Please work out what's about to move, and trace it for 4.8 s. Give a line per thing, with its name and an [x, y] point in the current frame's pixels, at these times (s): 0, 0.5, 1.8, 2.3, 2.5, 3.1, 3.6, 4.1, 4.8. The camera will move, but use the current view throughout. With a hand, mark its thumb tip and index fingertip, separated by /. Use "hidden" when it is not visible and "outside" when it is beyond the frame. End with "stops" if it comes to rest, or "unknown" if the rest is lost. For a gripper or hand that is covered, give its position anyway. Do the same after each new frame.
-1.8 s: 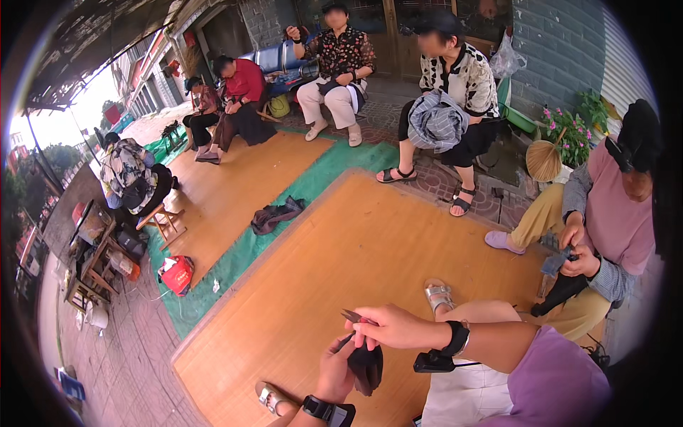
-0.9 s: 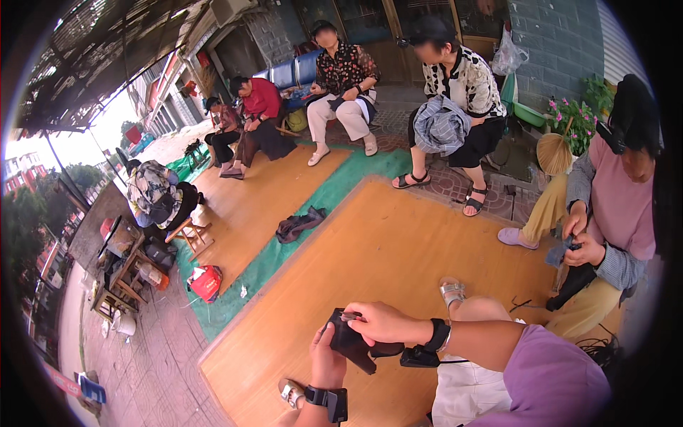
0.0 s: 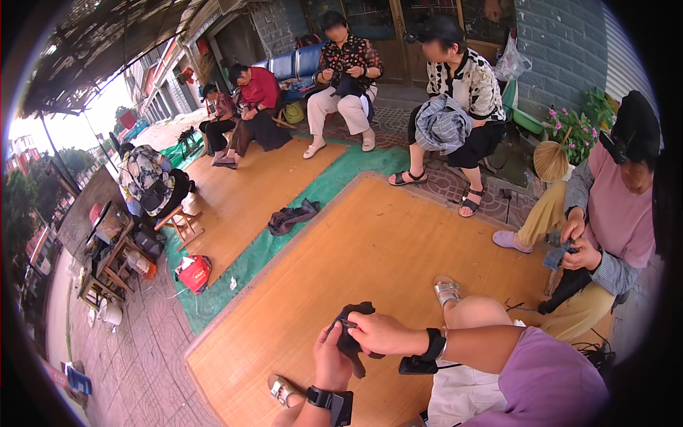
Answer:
small thread snips: [351, 325] [351, 325] hidden hidden hidden hidden [356, 292] [353, 316] [356, 308]
right hand: [352, 329]/[357, 330] [353, 329]/[359, 328] [348, 332]/[351, 328] [347, 333]/[350, 328] [348, 332]/[350, 328] [348, 328]/[352, 328] [354, 299]/[355, 305] [356, 322]/[359, 325] [356, 315]/[356, 321]

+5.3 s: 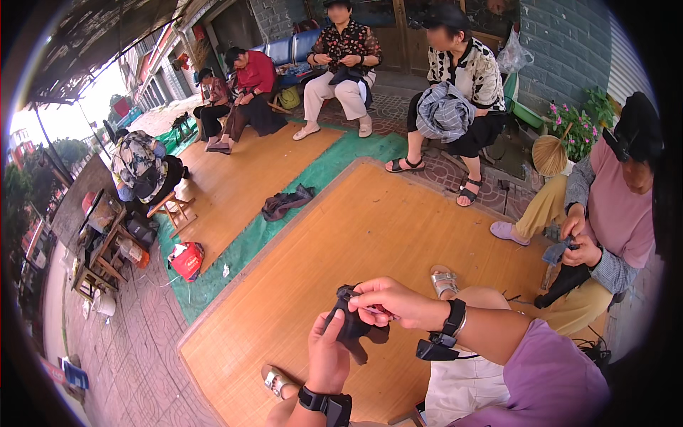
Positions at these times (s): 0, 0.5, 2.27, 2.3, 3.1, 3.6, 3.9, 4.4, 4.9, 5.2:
small thread snips: [374, 310] [372, 307] [362, 307] [362, 307] [359, 311] [361, 304] [364, 304] [354, 303] stops
left hand: [337, 312]/[342, 312] [338, 313]/[341, 313] [327, 312]/[330, 315] stops

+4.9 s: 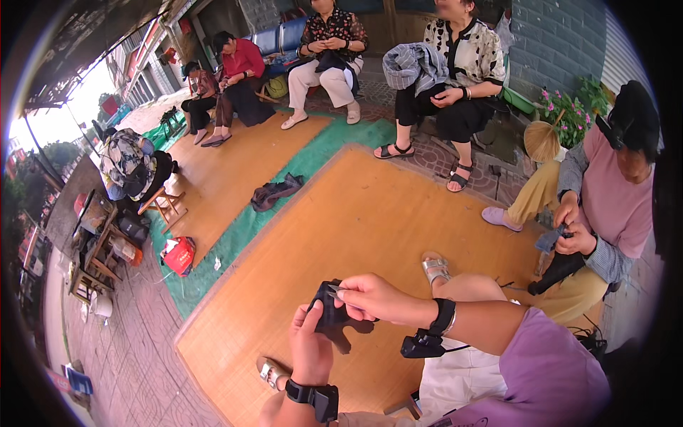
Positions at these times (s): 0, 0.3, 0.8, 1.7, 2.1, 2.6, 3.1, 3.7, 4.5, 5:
small thread snips: [337, 291] [337, 293] [335, 297] [335, 293] [335, 294] [338, 291] [346, 288] [349, 283] [351, 276] [349, 291]

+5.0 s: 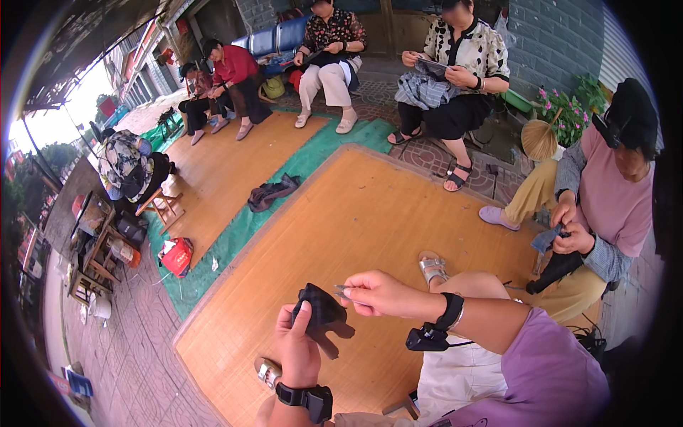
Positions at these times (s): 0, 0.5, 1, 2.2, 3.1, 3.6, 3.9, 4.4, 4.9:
dark plaid fabric piece: [322, 314] [337, 313] [334, 315] [335, 314] [357, 270] [362, 265] [344, 279] [345, 288] [337, 321]
small thread snips: [345, 292] [345, 286] [372, 247] [351, 278] [373, 245] [392, 216] [397, 195] [383, 219] [364, 260]
left hand: [301, 303]/[304, 310] [313, 301]/[316, 306] [308, 302]/[312, 309] [311, 300]/[314, 306] [347, 255]/[351, 261] [369, 228]/[370, 235] [346, 240]/[349, 245] [319, 284]/[326, 283] [279, 309]/[297, 315]
right hand: [344, 289]/[345, 305] [344, 286]/[345, 300] [370, 240]/[363, 255] [352, 276]/[350, 290] [376, 237]/[372, 251] [401, 209]/[391, 213] [401, 193]/[393, 200] [376, 229]/[373, 227] [357, 276]/[352, 267]

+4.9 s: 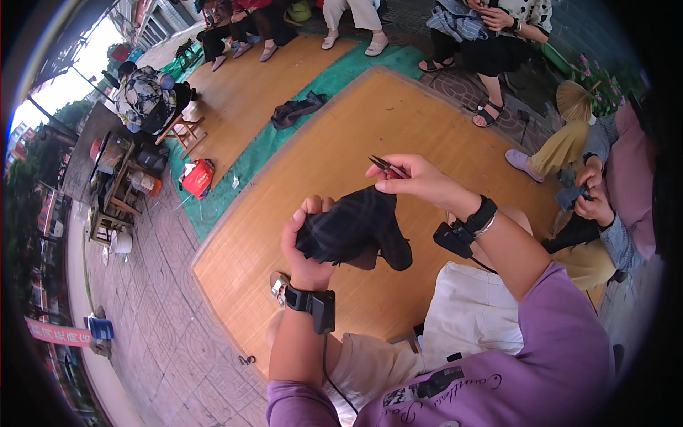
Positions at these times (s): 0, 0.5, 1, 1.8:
dark plaid fabric piece: [354, 228] [357, 220] [360, 199] [366, 205]
small thread snips: [387, 168] [396, 161] [401, 152] [399, 165]
left hand: [296, 210]/[313, 218] [304, 202]/[300, 218] [308, 198]/[308, 207] [307, 201]/[303, 208]
right hand: [378, 183]/[374, 174] [379, 176]/[379, 178] [383, 164]/[382, 161] [396, 175]/[401, 165]

